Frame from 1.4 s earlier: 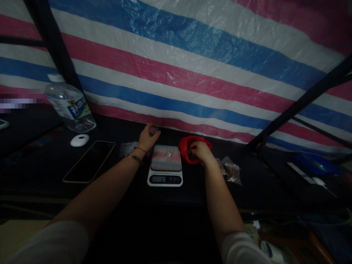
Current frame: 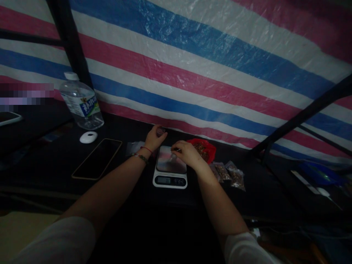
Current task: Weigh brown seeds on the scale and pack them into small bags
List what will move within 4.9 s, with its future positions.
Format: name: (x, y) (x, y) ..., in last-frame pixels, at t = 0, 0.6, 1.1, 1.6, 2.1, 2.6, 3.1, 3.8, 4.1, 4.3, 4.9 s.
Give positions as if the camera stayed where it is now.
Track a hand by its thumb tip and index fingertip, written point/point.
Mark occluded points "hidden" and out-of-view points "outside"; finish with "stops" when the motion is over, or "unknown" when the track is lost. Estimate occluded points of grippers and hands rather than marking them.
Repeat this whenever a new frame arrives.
right hand: (174, 152)/(171, 151) (178, 151)/(175, 151) (170, 153)/(169, 151) (175, 144)/(173, 144) (185, 142)/(180, 140) (176, 145)/(173, 145) (180, 150)/(178, 150) (195, 161)/(193, 155) (195, 159)/(193, 155) (197, 159)/(194, 156) (201, 153)/(197, 151)

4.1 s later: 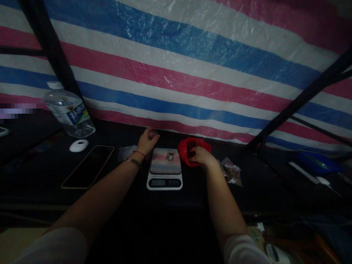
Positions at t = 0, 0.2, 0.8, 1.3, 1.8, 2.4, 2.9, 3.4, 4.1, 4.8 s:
right hand: (190, 159)/(188, 154) (192, 158)/(189, 155) (195, 152)/(192, 150) (173, 151)/(169, 150) (170, 152)/(168, 151) (169, 144)/(166, 146) (172, 157)/(170, 146) (168, 158)/(167, 150) (189, 155)/(185, 152) (189, 144)/(187, 143)

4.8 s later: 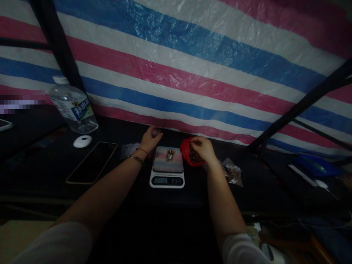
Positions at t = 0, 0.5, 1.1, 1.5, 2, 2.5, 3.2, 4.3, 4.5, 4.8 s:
small clear cup: (170, 155) (170, 155) (170, 155) (170, 155) (170, 155) (170, 155) (177, 147) (179, 141) (180, 140) (182, 144)
small clear zip bag: (156, 133) (156, 132) (156, 133) (159, 134) (159, 135) (157, 133) (163, 137) (170, 142) (170, 141) (164, 137)
left hand: (161, 134)/(158, 128) (162, 134)/(158, 129) (162, 135)/(159, 129) (165, 137)/(160, 130) (166, 138)/(161, 134) (164, 136)/(159, 131) (169, 142)/(167, 135) (177, 148)/(176, 140) (176, 147)/(175, 138) (169, 141)/(168, 133)
right hand: (191, 144)/(189, 142) (170, 151)/(168, 151) (176, 150)/(173, 149) (192, 144)/(190, 144) (190, 152)/(187, 150) (192, 140)/(189, 140) (175, 150)/(174, 141) (180, 145)/(182, 134) (180, 146)/(182, 134) (179, 149)/(179, 135)

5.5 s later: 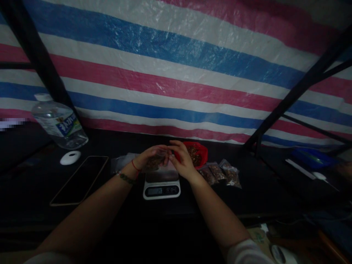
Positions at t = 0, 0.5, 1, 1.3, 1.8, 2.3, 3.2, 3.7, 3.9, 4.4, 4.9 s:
small clear zip bag: (156, 159) (173, 155) (173, 150) (172, 153) (173, 154) (173, 154) (172, 157) stops
left hand: (157, 152)/(170, 153) (166, 157)/(176, 154) (173, 157)/(172, 149) (173, 155)/(173, 150) (169, 147)/(167, 147) (168, 147)/(167, 148) (171, 151)/(170, 152) stops
right hand: (170, 157)/(167, 149) (181, 149)/(180, 150) (180, 147)/(180, 147) (176, 150)/(176, 148) (177, 148)/(177, 147) (178, 147)/(178, 147) (176, 149)/(176, 151) (174, 151)/(173, 153) stops

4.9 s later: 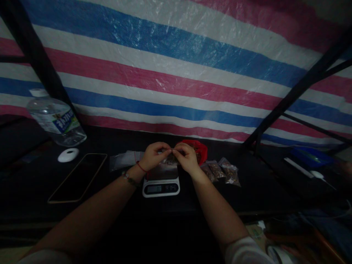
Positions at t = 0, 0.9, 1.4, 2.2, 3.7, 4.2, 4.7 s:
small clear zip bag: (172, 158) (222, 154) (227, 170) stops
small clear zip bag: hidden (137, 158) (149, 153) (171, 144) (164, 148) (152, 141) (153, 143)
left hand: (171, 151)/(171, 151) (149, 132)/(150, 135) unknown
right hand: (173, 150)/(172, 152) (232, 142)/(224, 145) (210, 147)/(206, 144) (178, 150)/(173, 148) (185, 143)/(178, 142) (185, 150)/(184, 146) (186, 154)/(182, 150)

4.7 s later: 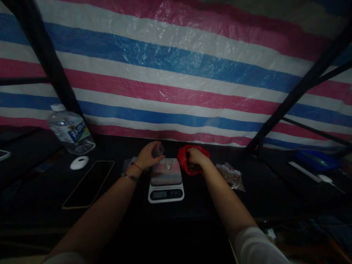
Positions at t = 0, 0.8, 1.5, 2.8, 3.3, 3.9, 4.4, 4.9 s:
right hand: (189, 160)/(185, 156) (190, 164)/(187, 161) (191, 166)/(187, 163) (190, 167)/(188, 159) (193, 173)/(189, 161) (197, 172)/(189, 161) (192, 171)/(187, 160) (191, 168)/(187, 163)

